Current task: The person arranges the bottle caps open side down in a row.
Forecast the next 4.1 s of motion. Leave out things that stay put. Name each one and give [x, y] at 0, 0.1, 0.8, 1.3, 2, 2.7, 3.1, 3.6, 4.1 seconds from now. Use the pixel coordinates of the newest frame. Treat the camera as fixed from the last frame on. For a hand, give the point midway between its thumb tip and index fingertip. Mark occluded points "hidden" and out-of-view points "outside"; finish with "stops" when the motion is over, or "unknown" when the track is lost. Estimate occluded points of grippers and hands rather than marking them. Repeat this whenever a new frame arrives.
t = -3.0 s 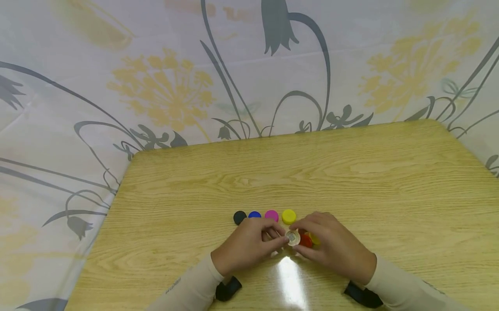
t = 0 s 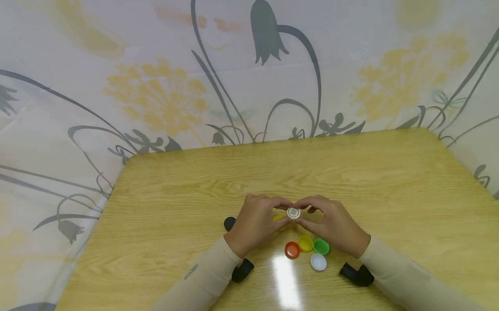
left hand: [296, 212] [296, 213] [295, 217] [297, 220] [297, 220] [296, 220] [292, 213] [290, 211] [291, 236]
right hand: [296, 214] [295, 215] [295, 220] [296, 222] [297, 222] [297, 222] [299, 227] [298, 239] [292, 248]

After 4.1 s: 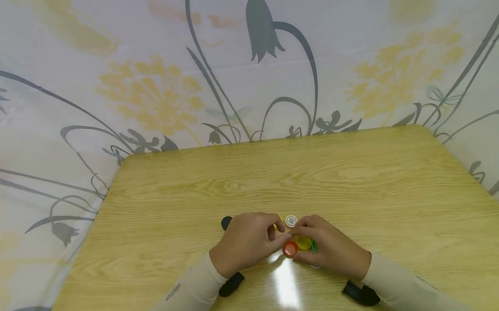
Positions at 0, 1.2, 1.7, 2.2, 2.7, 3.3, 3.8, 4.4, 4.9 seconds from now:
orange bottle cap: [290, 249] [289, 243] [291, 232] [291, 225] [293, 227] [297, 222] [303, 212] [308, 210] [308, 214]
left hand: [288, 235] [289, 245] [291, 231] [292, 224] [295, 228] [297, 224] [303, 213] [307, 209] [307, 215]
right hand: [290, 247] [292, 246] [293, 235] [296, 223] [299, 224] [300, 221] [306, 212] [311, 211] [309, 215]

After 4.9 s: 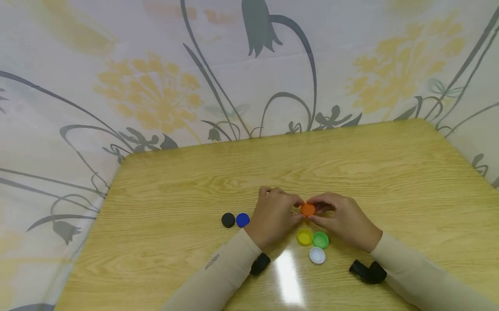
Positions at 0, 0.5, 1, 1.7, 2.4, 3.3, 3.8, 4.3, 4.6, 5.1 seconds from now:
yellow bottle cap: [305, 237] [305, 237] [305, 237] [305, 237] [305, 237] [305, 233] [306, 222] [305, 216] [307, 216] [310, 214]
left hand: [307, 211] [309, 215] [308, 214] [304, 207] [301, 231] [301, 232] [306, 220] [305, 215] [307, 216] [310, 215]
right hand: [309, 211] [309, 214] [310, 215] [313, 212] [308, 236] [307, 234] [308, 223] [310, 215] [311, 212] [313, 210]

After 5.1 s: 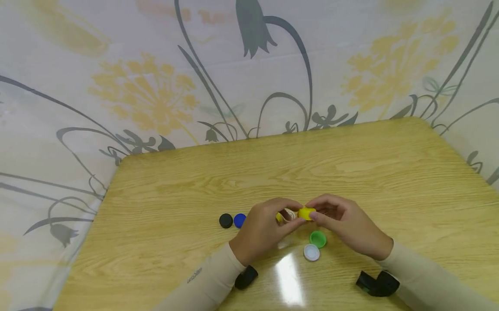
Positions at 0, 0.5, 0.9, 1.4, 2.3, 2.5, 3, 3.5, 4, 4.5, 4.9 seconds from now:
yellow bottle cap: [306, 213] [316, 203] [321, 203] [322, 208] stops
green bottle cap: [318, 239] [318, 239] [318, 239] [318, 239] [318, 239] [318, 239] [318, 239] [318, 239] [318, 237] [317, 228] [317, 225]
left hand: [306, 214] [314, 204] [320, 203] [320, 207] [320, 209] [320, 207] [312, 217] [312, 231] [313, 234] [314, 230] [314, 227]
right hand: [309, 209] [317, 203] [320, 203] [320, 208] [320, 210] [322, 206] [322, 228] [318, 240] [317, 240] [316, 230] [317, 228]

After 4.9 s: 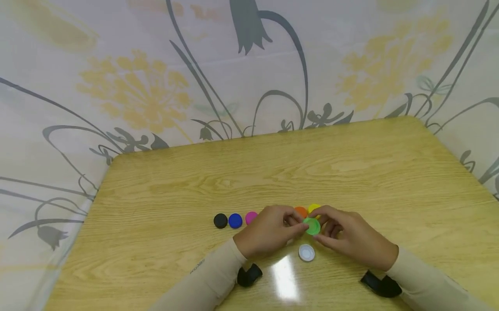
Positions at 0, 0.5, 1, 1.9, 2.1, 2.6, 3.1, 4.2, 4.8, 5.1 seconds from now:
green bottle cap: [312, 225] [315, 221] [315, 221] [328, 201] [329, 202] [331, 205] [331, 207] stops
left hand: [309, 227] [313, 223] [312, 222] [327, 201] [328, 201] [330, 204] [331, 206] [330, 210] [322, 206] [306, 218]
right hand: [312, 228] [319, 218] [318, 219] [328, 201] [329, 202] [330, 205] [330, 208] [331, 209] [326, 212] [309, 241]

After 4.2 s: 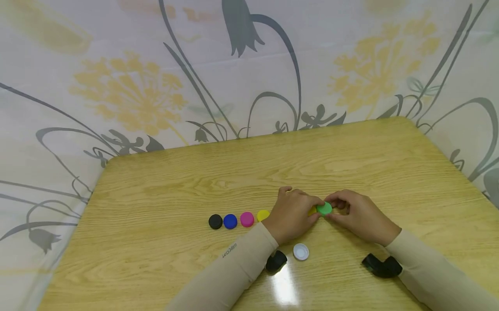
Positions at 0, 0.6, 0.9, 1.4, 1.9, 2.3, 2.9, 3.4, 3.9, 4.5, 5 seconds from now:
white bottle cap with blue top: [301, 251] [301, 251] [301, 251] [300, 251] [300, 250] [298, 246] [299, 232] [306, 226] [325, 209] [343, 202] [341, 205]
left hand: [324, 209] [316, 204] [300, 217] [295, 248] [298, 251] [299, 246] [299, 229] [305, 225] [322, 210] [341, 203] [340, 206]
right hand: [325, 208] [320, 210] [303, 240] [301, 251] [301, 253] [301, 249] [302, 235] [310, 223] [327, 210] [344, 203] [340, 206]

